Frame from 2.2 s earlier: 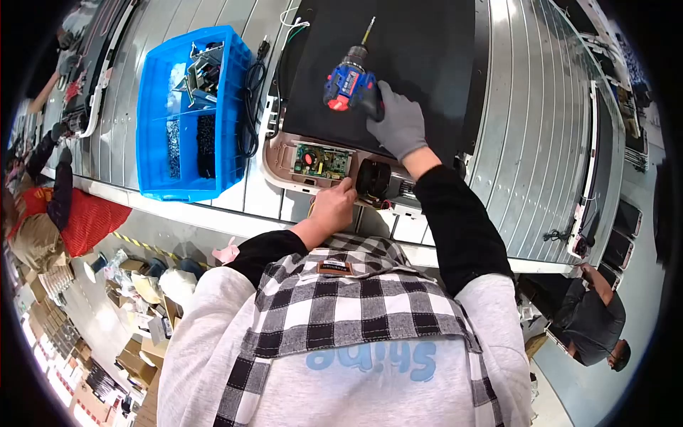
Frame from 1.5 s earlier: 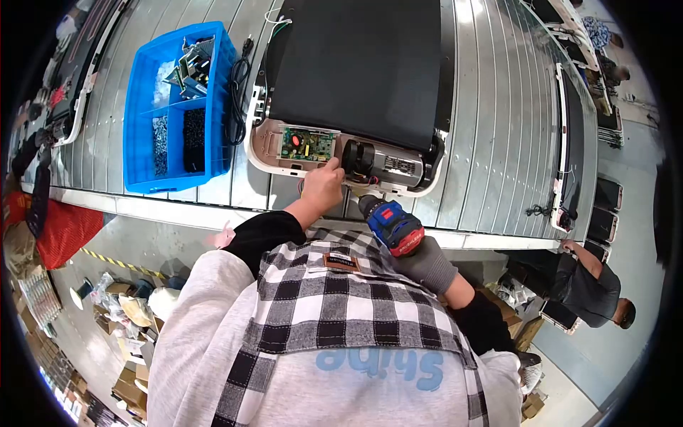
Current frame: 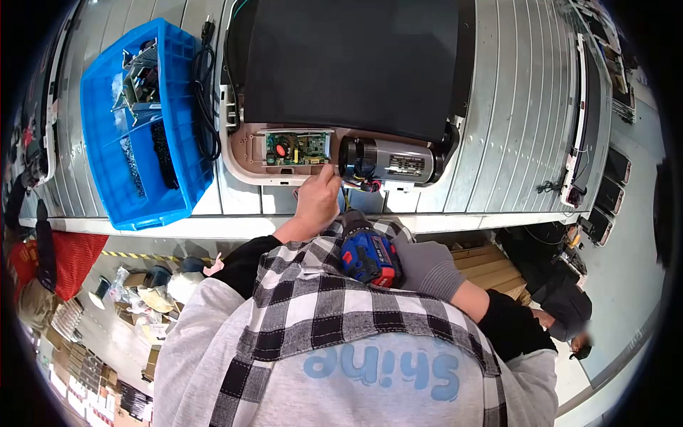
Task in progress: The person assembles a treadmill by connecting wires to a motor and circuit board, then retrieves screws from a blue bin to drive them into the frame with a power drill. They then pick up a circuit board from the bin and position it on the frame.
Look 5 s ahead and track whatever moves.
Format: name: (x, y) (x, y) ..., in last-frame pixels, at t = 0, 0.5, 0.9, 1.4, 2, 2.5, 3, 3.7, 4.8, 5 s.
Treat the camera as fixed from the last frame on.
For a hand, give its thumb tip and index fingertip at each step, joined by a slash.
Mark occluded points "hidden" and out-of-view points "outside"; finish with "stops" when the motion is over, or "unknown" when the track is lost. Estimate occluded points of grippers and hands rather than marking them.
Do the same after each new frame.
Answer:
blue and red cordless drill: (368, 253) (368, 250) (367, 249) (429, 281) (425, 297) (173, 195) (146, 205) (160, 178) (364, 313) (380, 317)
blue compartment parts bin: (147, 124) (147, 124) (147, 124) (147, 124) (147, 124) (133, 133) (136, 127) stops
red, black and yellow motor wires: (357, 184) (357, 183) (356, 184) (294, 196) stops
small black screw: hidden hidden hidden hidden hidden hidden (111, 186) hidden (224, 244) (244, 248)
left hand: (332, 191)/(335, 186) (332, 191)/(336, 185) (332, 192)/(335, 186) (252, 201)/(254, 195) (232, 245)/(222, 236) (166, 233)/(152, 219) (132, 168)/(146, 157) (128, 194)/(128, 170) (216, 222)/(225, 228) (232, 222)/(243, 231)
right hand: (387, 288)/(403, 253) (387, 285)/(402, 249) (383, 284)/(396, 246) (416, 313)/(423, 295) (405, 315)/(406, 311) (183, 225)/(191, 216) (159, 255)/(161, 234) (169, 225)/(175, 211) (341, 338)/(338, 317) (356, 340)/(354, 321)

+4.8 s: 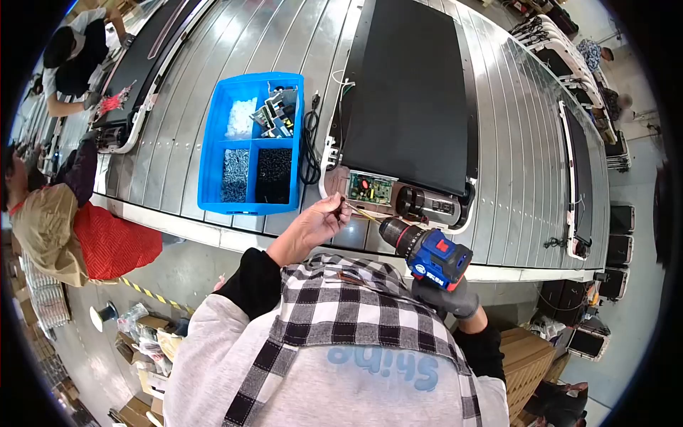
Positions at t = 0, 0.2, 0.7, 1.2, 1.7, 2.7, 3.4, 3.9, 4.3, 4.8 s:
blue and red cordless drill: (434, 257) (446, 260) (437, 267) (446, 242) (417, 232) (414, 227) (462, 249) (428, 256) (416, 254) (415, 223)
green circuit board: (370, 189) (370, 189) (370, 189) (369, 189) (363, 192) (361, 193) (356, 190) stops
small black screw: (345, 203) (359, 207) (375, 203) (403, 193) (395, 192) (381, 190) hidden hidden hidden hidden
small black screw: hidden hidden hidden hidden hidden hidden hidden (334, 219) (330, 203) (337, 188)
left hand: (337, 194)/(342, 200) (348, 196)/(354, 204) (367, 194)/(372, 204) (364, 190)/(359, 178) (358, 192)/(355, 179) (356, 192)/(352, 178) (351, 226)/(357, 228) (323, 205)/(331, 213) (323, 190)/(325, 204) (327, 186)/(337, 189)
right hand: (415, 292)/(416, 264) (428, 293)/(428, 266) (429, 292)/(432, 274) (433, 266)/(436, 248) (414, 256)/(417, 248) (416, 249)/(422, 236) (453, 275)/(448, 262) (414, 278)/(406, 263) (404, 273)/(393, 258) (408, 243)/(392, 231)

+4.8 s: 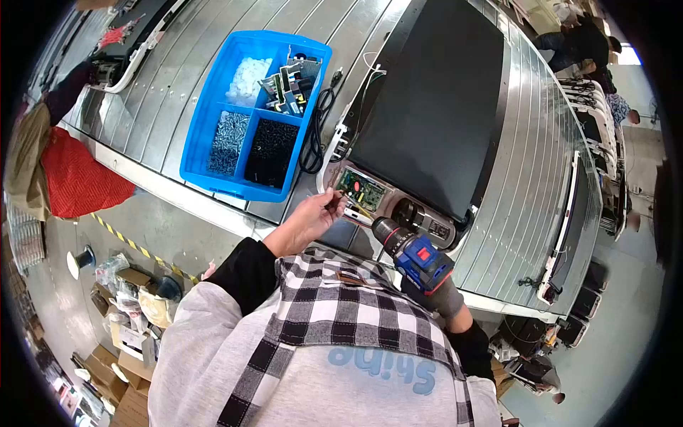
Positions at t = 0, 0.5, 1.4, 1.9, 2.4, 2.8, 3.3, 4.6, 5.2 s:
blue and red cordless drill: (420, 260) (388, 197) (409, 223) (445, 284) (432, 253) (430, 220) (417, 213) (422, 285) (360, 205)
left hand: (331, 187)/(341, 193) (308, 199)/(319, 201) (315, 195)/(322, 199) (358, 214)/(363, 219) (357, 223)/(367, 224) (345, 211)/(348, 212) (355, 209)/(359, 209) (340, 238)/(351, 246) (227, 174)/(222, 174)
right hand: (406, 278)/(395, 265) (387, 226)/(390, 218) (402, 255)/(395, 233) (427, 308)/(424, 289) (423, 279)/(423, 267) (428, 247)/(429, 242) (426, 239)/(427, 231) (412, 304)/(406, 289) (365, 238)/(370, 233)

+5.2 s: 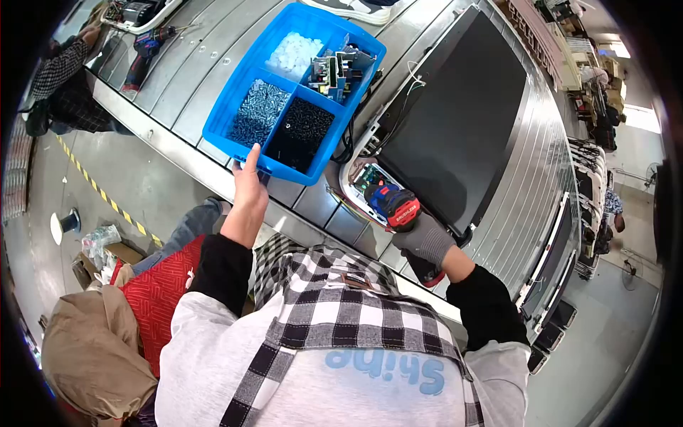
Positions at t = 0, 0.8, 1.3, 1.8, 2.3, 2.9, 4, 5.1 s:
blue and red cordless drill: (394, 206) (444, 281) (449, 329) (458, 350) (483, 360) (514, 340) hidden (532, 321)
blue compartment parts bin: (296, 92) (250, 183) (332, 301) (409, 287) (484, 289) (521, 264) stops
green circuit board: hidden hidden hidden hidden hidden hidden (547, 278) (520, 287)
left hand: (257, 148)/(246, 146) (246, 252)/(236, 250) (316, 342)/(312, 343) (375, 322)/(372, 316) (464, 311)/(462, 312) (513, 303)/(509, 301) (548, 291)/(550, 282) (524, 297)/(531, 292)
right hand: (395, 239)/(397, 235) (432, 307)/(433, 292) (438, 342)/(441, 333) (447, 359)/(451, 351) (476, 363)/(478, 359) (509, 342)/(513, 338) unknown

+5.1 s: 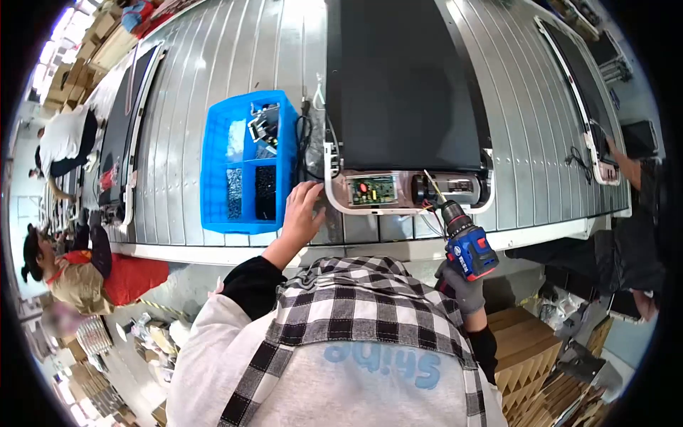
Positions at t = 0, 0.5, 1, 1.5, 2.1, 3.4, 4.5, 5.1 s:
blue and red cordless drill: (470, 251) (251, 201) (239, 194) (253, 181) (270, 185) (352, 212) (379, 108) (379, 108)
small silver screw: hidden hidden hidden (247, 194) (242, 191) (286, 195) (365, 57) (365, 57)
left hand: (322, 210)/(321, 186) (248, 240)/(239, 222) (233, 207)/(235, 199) (240, 198)/(243, 192) (209, 195)/(214, 196) (252, 188)/(263, 192) (226, 154)/(224, 153) (253, 122)/(254, 122)
right hand: (446, 271)/(448, 254) (255, 231)/(260, 226) (242, 221)/(247, 214) (254, 214)/(249, 192) (275, 227)/(266, 201) (351, 233)/(338, 206) (434, 171)/(436, 155) (419, 204)/(423, 210)

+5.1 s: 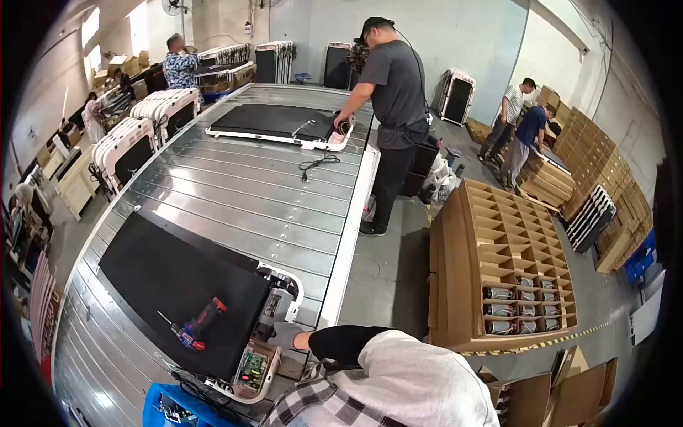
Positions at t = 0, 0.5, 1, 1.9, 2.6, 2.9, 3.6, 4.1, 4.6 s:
red, black and yellow motor wires: (281, 334) (288, 327) (288, 333) (290, 333) (291, 331) (291, 331) (317, 331) (282, 339) (275, 339)
left hand: (167, 410)/(167, 409) (234, 388)/(236, 385) (296, 337)/(297, 334) (298, 336)/(299, 335) (296, 334)/(297, 333) (299, 335)/(300, 335) (302, 330)/(304, 332) (287, 353)/(285, 353) (276, 349)/(275, 350)
right hand: (269, 341)/(277, 338) (284, 320)/(290, 319) (306, 334)/(313, 338) (303, 334)/(306, 335) (304, 330)/(308, 331) (304, 331)/(309, 333) (345, 284)/(344, 285) (279, 328)/(275, 329) (281, 326)/(276, 325)

